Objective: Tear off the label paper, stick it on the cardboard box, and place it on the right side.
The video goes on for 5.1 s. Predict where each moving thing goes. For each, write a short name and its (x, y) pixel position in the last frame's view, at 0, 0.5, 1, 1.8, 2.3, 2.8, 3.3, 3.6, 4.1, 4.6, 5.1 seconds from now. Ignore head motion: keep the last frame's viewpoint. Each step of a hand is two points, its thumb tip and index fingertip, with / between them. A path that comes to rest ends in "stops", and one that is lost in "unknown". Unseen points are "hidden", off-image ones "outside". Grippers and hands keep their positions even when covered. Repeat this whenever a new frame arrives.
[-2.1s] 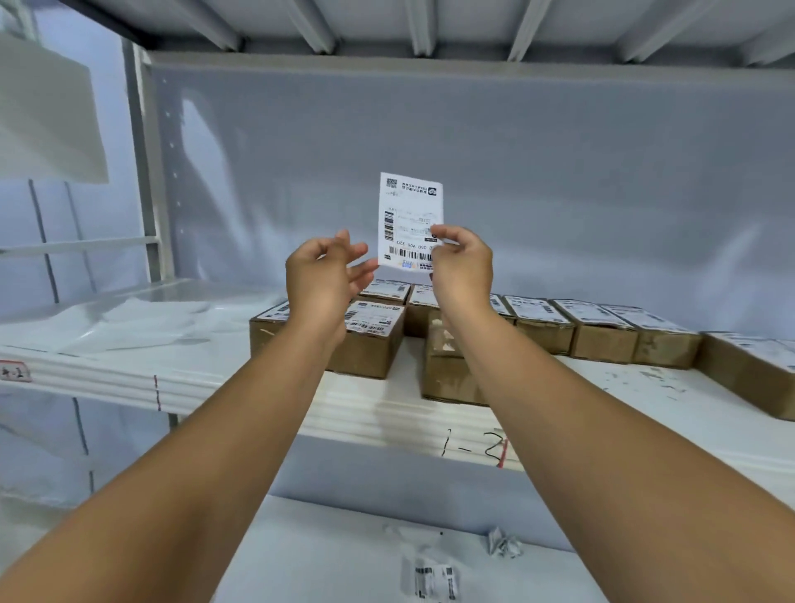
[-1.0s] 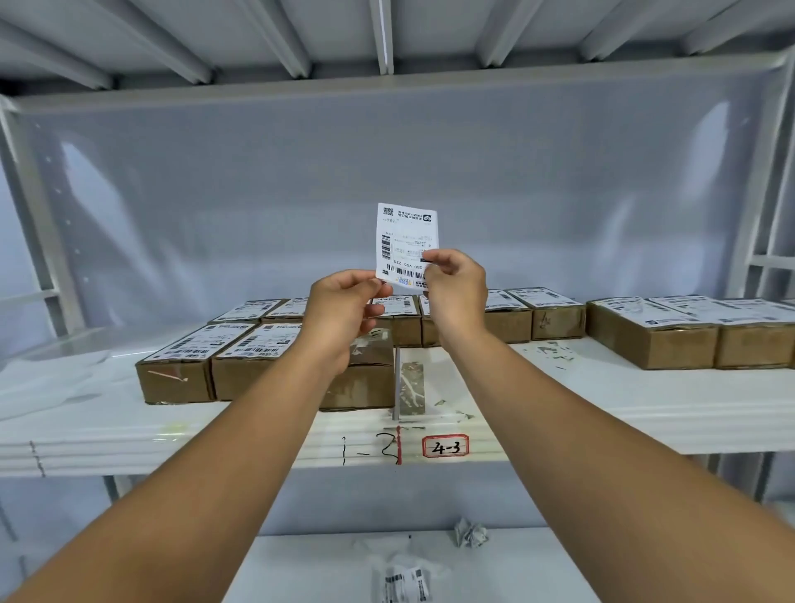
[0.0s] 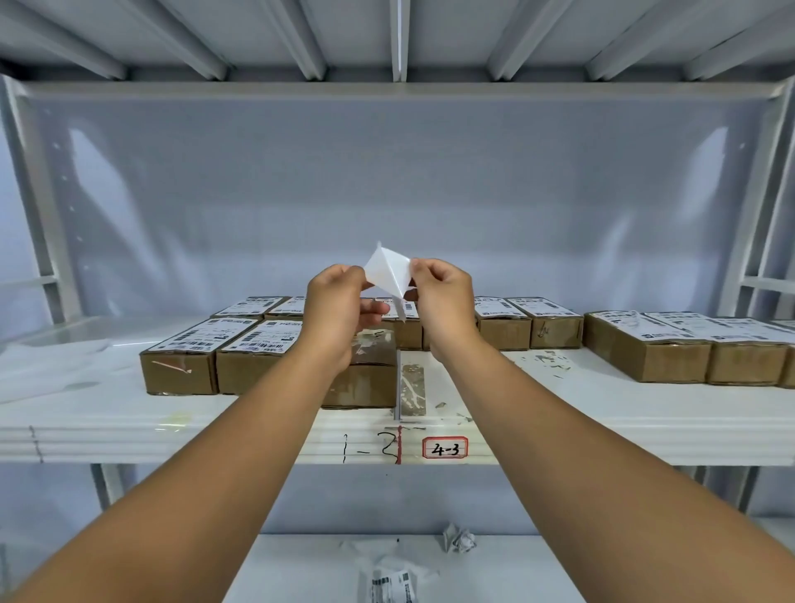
white printed shipping label: (393, 272) (403, 279) (367, 212) (205, 280) (256, 251) (361, 276) (361, 318) stops
white label backing paper: (375, 270) (298, 271) (209, 275) (14, 360) hidden hidden hidden hidden hidden hidden hidden
left hand: (357, 278)/(371, 279) (245, 288)/(253, 279) (181, 288)/(185, 293) (94, 348)/(87, 320) (237, 260)/(230, 258) (325, 291)/(328, 282) (334, 328)/(322, 309) (340, 336)/(325, 309) (351, 340)/(330, 313) (360, 348)/(336, 320) (355, 340)/(345, 340)
right hand: (415, 264)/(399, 272) (448, 277)/(439, 279) (369, 240)/(360, 238) (211, 288)/(213, 291) (253, 281)/(256, 262) (381, 279)/(388, 264) (372, 323)/(365, 318) (370, 327)/(368, 318) (367, 333)/(368, 321) (360, 340)/(362, 319) (354, 340)/(359, 332)

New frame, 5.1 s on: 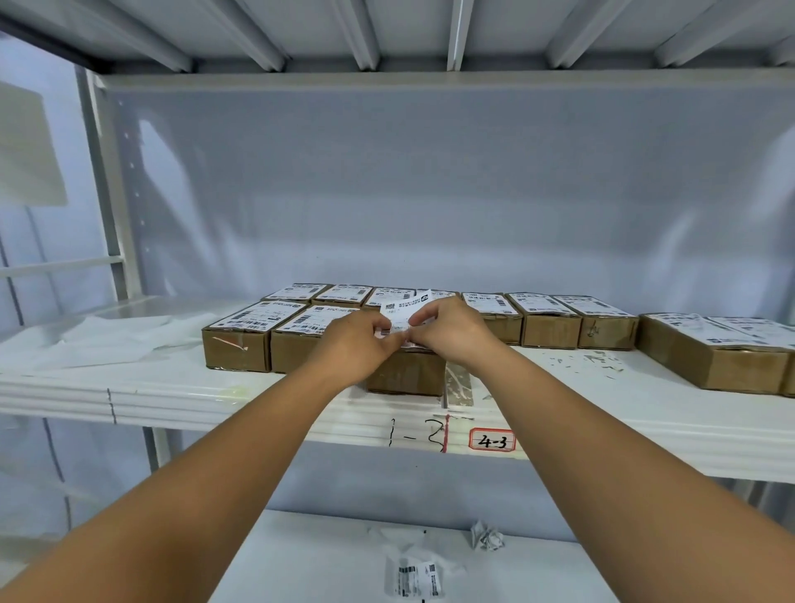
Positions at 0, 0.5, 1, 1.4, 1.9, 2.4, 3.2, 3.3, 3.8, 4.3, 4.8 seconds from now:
white printed shipping label: (405, 311) (409, 326) (411, 331) (414, 330) (407, 328) (391, 320) (373, 320) stops
small cardboard box with torn tape marks: (407, 361) (407, 361) (411, 357) (412, 358) (398, 350) (392, 347) (370, 343) stops
small labeled cardboard box: (711, 352) (711, 352) (711, 352) (711, 352) (711, 352) (711, 352) (711, 352) (711, 352) (711, 352) (707, 355) (693, 371)
small labeled cardboard box: (776, 338) (776, 338) (776, 338) (776, 338) (776, 338) (776, 338) (776, 338) (776, 338) (776, 338) outside outside
left hand: (405, 328)/(393, 327) (394, 328)/(400, 337) (392, 329)/(397, 319) (398, 326)/(404, 334) (391, 303)/(378, 307) (398, 333)/(386, 330) (498, 342)/(506, 330) (542, 342)/(556, 324) (743, 365)/(712, 318) (779, 379)/(741, 335) (766, 401)/(765, 349)
right hand: (403, 328)/(407, 320) (412, 329)/(414, 322) (418, 319)/(417, 310) (414, 327)/(412, 314) (410, 314)/(408, 310) (399, 326)/(400, 318) (545, 325)/(538, 314) (580, 326)/(580, 308) (786, 322)/(773, 315) (777, 364)/(782, 344) outside

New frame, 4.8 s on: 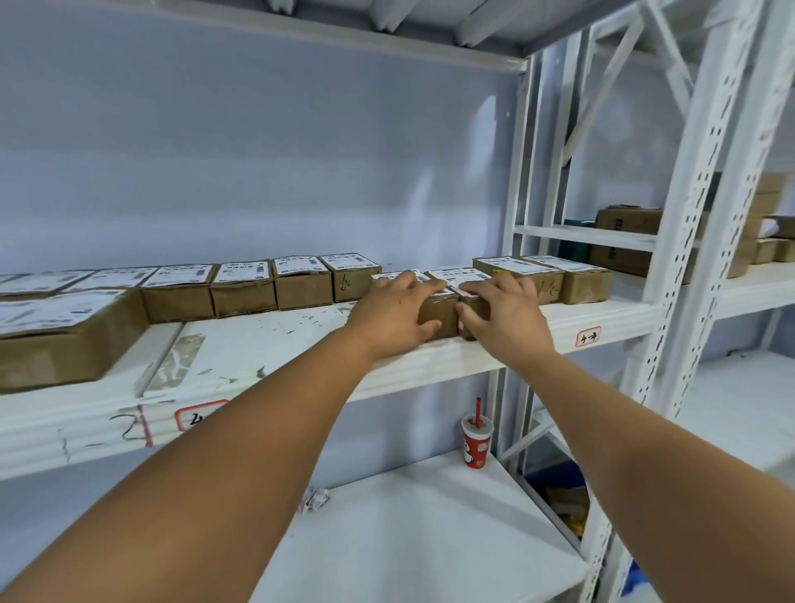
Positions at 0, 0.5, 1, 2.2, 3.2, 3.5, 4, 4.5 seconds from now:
small labeled cardboard box: (416, 305) (325, 326) (198, 330) (155, 323) stops
small labeled cardboard box: (471, 298) (374, 314) (251, 320) (236, 321) stops
labeled cardboard box with yellow sticker: (519, 277) (519, 277) (519, 277) (519, 277) (514, 281) (493, 289) (412, 315) (334, 315)
small labeled cardboard box: (573, 279) (573, 279) (573, 279) (573, 279) (558, 275) (539, 283) (450, 299) (386, 304)
left hand: (441, 318)/(443, 277) (355, 337)/(357, 299) (205, 345)/(211, 297) (383, 300)/(402, 264) (533, 296)/(520, 274) (521, 292)/(505, 267) (431, 314)/(410, 290) (347, 318)/(326, 299)
right hand: (459, 301)/(464, 279) (366, 314)/(380, 288) (234, 335)/(245, 293) (408, 271)/(416, 245) (558, 287)/(573, 268) (540, 295)/(555, 265) (450, 322)/(461, 282) (385, 327)/(394, 285)

